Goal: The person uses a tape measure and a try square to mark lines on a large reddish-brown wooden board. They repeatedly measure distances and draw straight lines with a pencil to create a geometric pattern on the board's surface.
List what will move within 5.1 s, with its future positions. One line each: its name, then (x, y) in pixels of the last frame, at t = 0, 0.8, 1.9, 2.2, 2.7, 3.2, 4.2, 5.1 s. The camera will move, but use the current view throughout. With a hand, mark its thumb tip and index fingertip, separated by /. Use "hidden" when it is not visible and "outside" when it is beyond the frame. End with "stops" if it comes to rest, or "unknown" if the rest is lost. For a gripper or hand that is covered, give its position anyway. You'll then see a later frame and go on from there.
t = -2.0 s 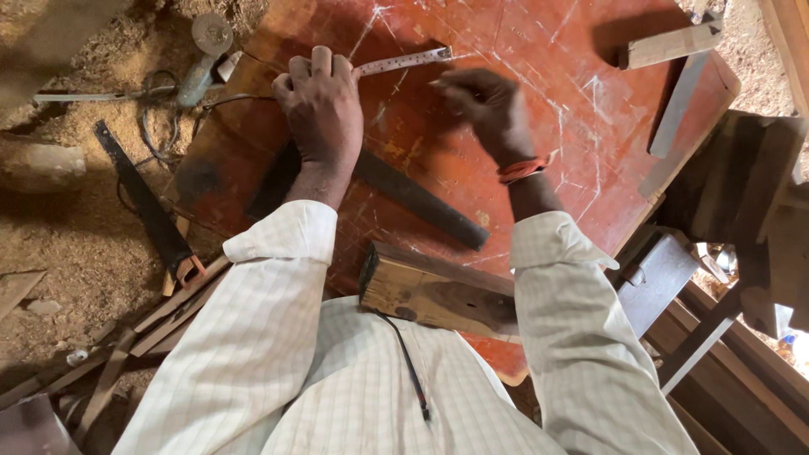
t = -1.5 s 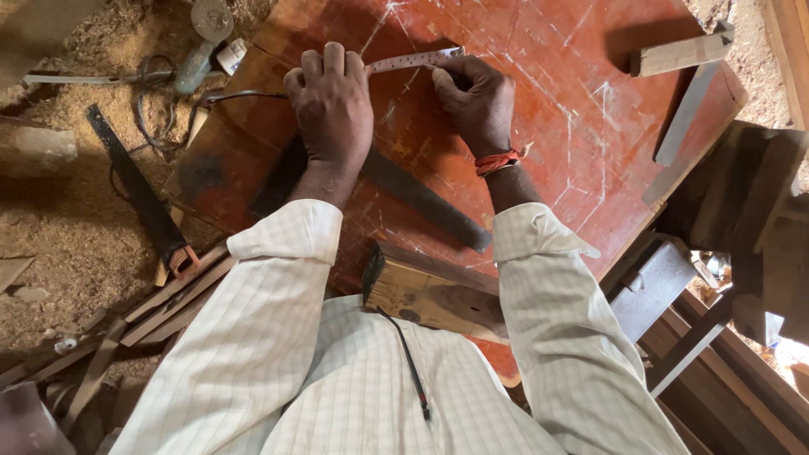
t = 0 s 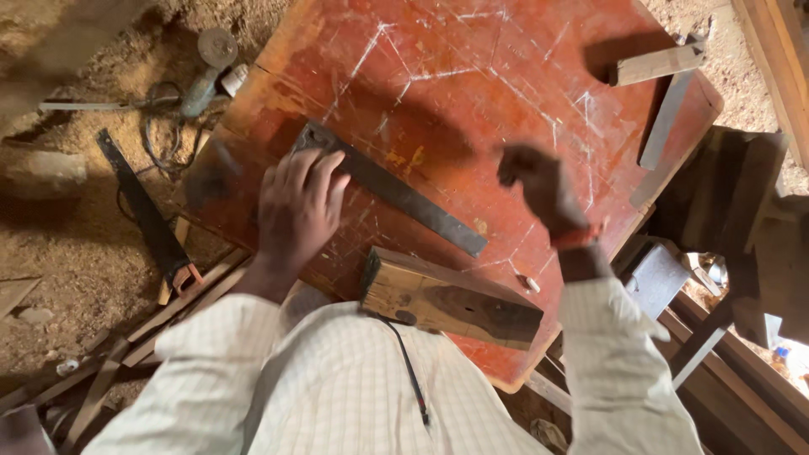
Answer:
white and blue tape measure: (354, 130) (313, 236) stops
black metal try square: (373, 177) (394, 110) (416, 75) (416, 74) (418, 74) (411, 79) (408, 73) (411, 67)
short pencil: (482, 94) (485, 186) (508, 165) (510, 164) (511, 166) hidden hidden hidden
left hand: (344, 178)/(336, 158) (338, 84)/(318, 37) (352, 53)/(340, 11) stops
right hand: (509, 159)/(496, 150) (440, 222)/(446, 179) (456, 192)/(465, 153) (459, 192)/(467, 153) (459, 193)/(468, 153) (477, 140)/(470, 128) (420, 67)/(418, 63) (441, 64)/(438, 65)

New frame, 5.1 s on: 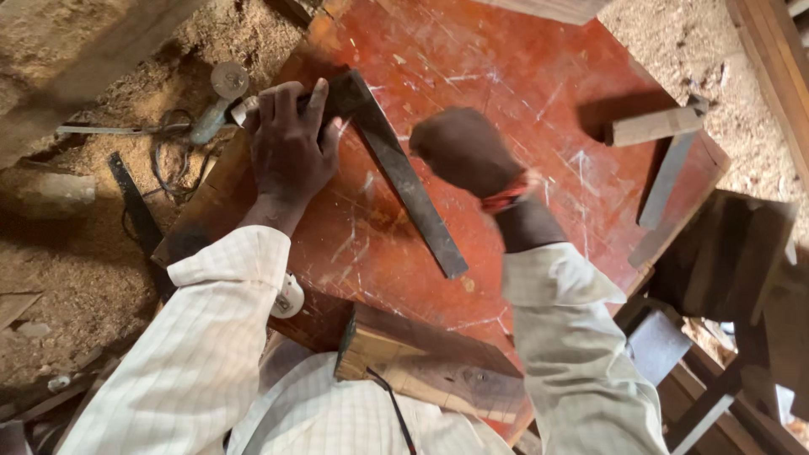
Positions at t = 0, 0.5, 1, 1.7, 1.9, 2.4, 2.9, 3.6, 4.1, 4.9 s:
white and blue tape measure: (287, 297) (287, 297) (304, 285) (327, 267) (344, 247) (357, 138) (358, 140) (356, 136) (356, 137) (407, 84)
black metal try square: (382, 144) (379, 174) (385, 207) stops
short pencil: hidden (565, 313) (616, 328) hidden hidden hidden (480, 82) (480, 84) (479, 86) (621, 172)
left hand: (334, 123)/(319, 83) (325, 159)/(308, 121) (319, 262)/(304, 227) (329, 285)/(331, 248) (338, 250)/(345, 201) (351, 144)/(341, 145) (354, 141)/(346, 136) (352, 139)/(344, 138) (357, 138)/(343, 139) (417, 86)/(411, 89)
right hand: (422, 132)/(420, 132) (568, 342)/(556, 323) (583, 350)/(585, 326) (354, 287)/(343, 265) (405, 240)/(400, 226) (473, 113)/(468, 102) (470, 110)/(469, 101) (470, 114)/(467, 102) (467, 113)/(465, 100) (597, 190)/(599, 176)

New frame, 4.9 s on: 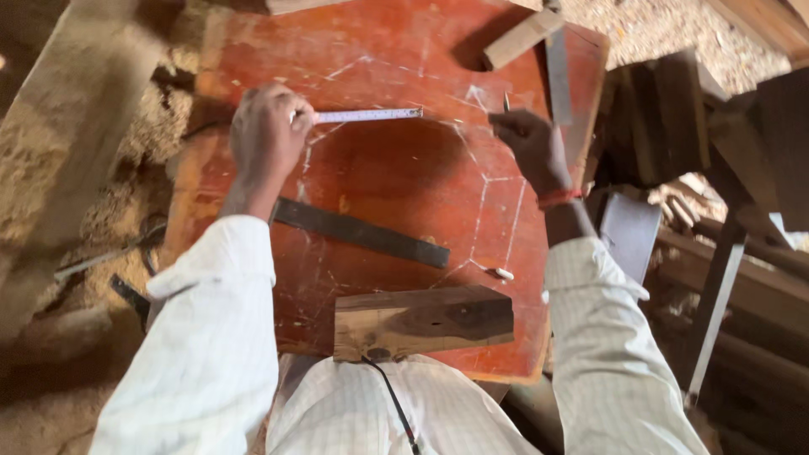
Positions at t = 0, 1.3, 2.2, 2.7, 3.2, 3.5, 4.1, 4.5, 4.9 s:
white and blue tape measure: (303, 118) (354, 75) (358, 73) (357, 71) (355, 71) (351, 67) (190, 283) (183, 297) (156, 253)
short pencil: (507, 105) (531, 131) (530, 130) (531, 132) (529, 129) (528, 127) (546, 110) (490, 148) (423, 192)
left hand: (308, 115)/(304, 120) (363, 75)/(359, 71) (365, 68)/(360, 73) (367, 69)/(360, 70) (364, 67)/(358, 68) (363, 67)/(354, 67) (197, 268)/(194, 270) (178, 272)/(184, 271) (148, 221)/(159, 220)
right hand: (497, 129)/(493, 117) (515, 153)/(516, 139) (514, 152)/(514, 138) (515, 154)/(517, 140) (514, 150)/(514, 137) (512, 151)/(513, 139) (529, 134)/(530, 120) (573, 198)/(567, 184) (510, 283)/(516, 267)

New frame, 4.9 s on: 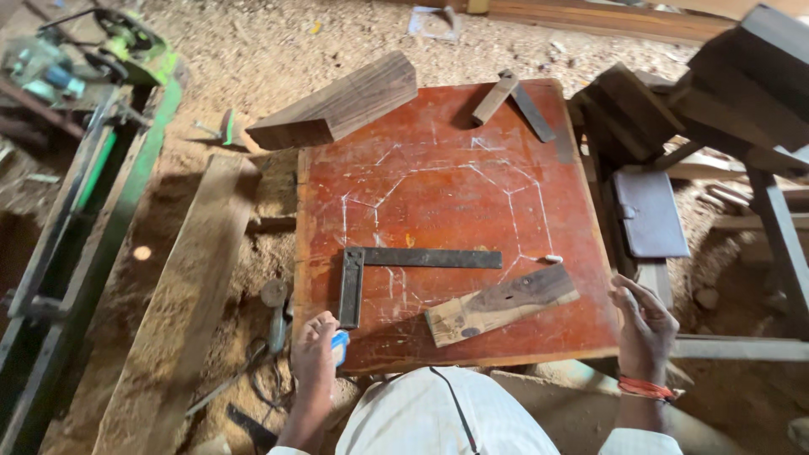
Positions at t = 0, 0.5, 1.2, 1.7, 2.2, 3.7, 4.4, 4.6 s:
white and blue tape measure: (338, 345) (358, 340) hidden hidden (323, 373) (380, 383) hidden hidden
black metal try square: (394, 257) (394, 257) (394, 257) (402, 255) (324, 272) (337, 275) (346, 272) (346, 272)
short pencil: (524, 244) (470, 311) (469, 278) (517, 297) hidden (491, 319) (511, 299) (517, 298)
short two-tone wooden block with green end: (501, 305) (501, 305) (497, 297) (551, 300) (609, 301) (604, 296) stops
left hand: (331, 321)/(334, 320) (359, 318)/(364, 315) (344, 326)/(344, 328) (382, 296)/(355, 300) (345, 337)/(330, 364) (390, 350)/(388, 367) (376, 357)/(383, 353) (371, 368)/(368, 366)
right hand: (622, 292)/(620, 279) (464, 332)/(463, 314) (474, 333)/(462, 286) (549, 333)/(520, 303) (617, 314)/(593, 278) (507, 336)/(492, 330) (509, 322)/(504, 304) (510, 317)/(507, 302)

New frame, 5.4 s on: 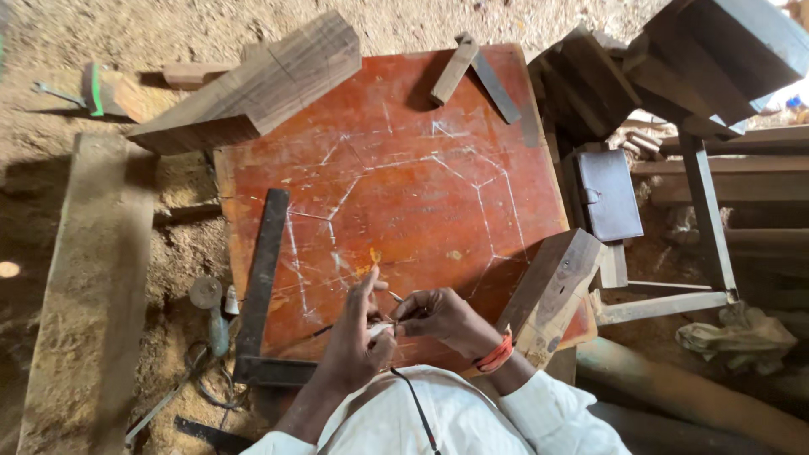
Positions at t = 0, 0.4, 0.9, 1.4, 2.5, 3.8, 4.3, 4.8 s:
white and blue tape measure: (378, 332) (369, 226) (381, 171) (385, 166) (389, 312) stops
black metal try square: (257, 301) (257, 301) (257, 301) (257, 301) (257, 301) (274, 283) (233, 370) hidden
short pencil: (398, 300) (475, 171) (478, 133) hidden hidden hidden hidden hidden
long angle-cut wooden block: (253, 88) (253, 88) (253, 88) (253, 88) (253, 88) (253, 88) (241, 98) (294, 95)
left hand: (386, 328)/(370, 268) (386, 209)/(381, 213) (396, 158)/(391, 158) (397, 153)/(393, 152) (274, 266)/(242, 253) (260, 356)/(264, 358) (209, 368)/(207, 367) (241, 312)/(232, 312)
right hand: (399, 326)/(396, 320) (472, 196)/(471, 184) (467, 150)/(468, 140) (467, 145)/(469, 141) (576, 269)/(571, 255) (462, 246)/(470, 203) (297, 125)/(259, 65) (330, 107)/(320, 74)

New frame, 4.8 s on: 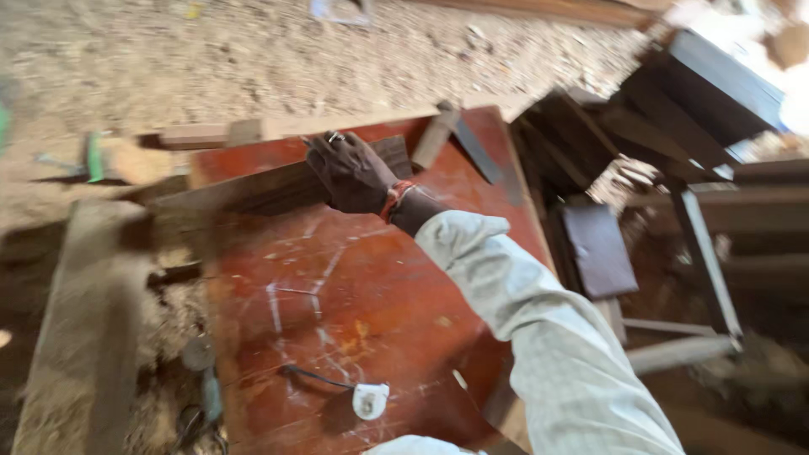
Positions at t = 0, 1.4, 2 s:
black metal try square: hidden (281, 384) (334, 263)
long angle-cut wooden block: (288, 186) (708, 401) (679, 382)
left hand: (220, 407)/(211, 403) (374, 348)/(356, 331) (328, 247)/(309, 226)
right hand: (330, 188)/(320, 156) (654, 409)/(689, 440) (634, 390)/(656, 408)

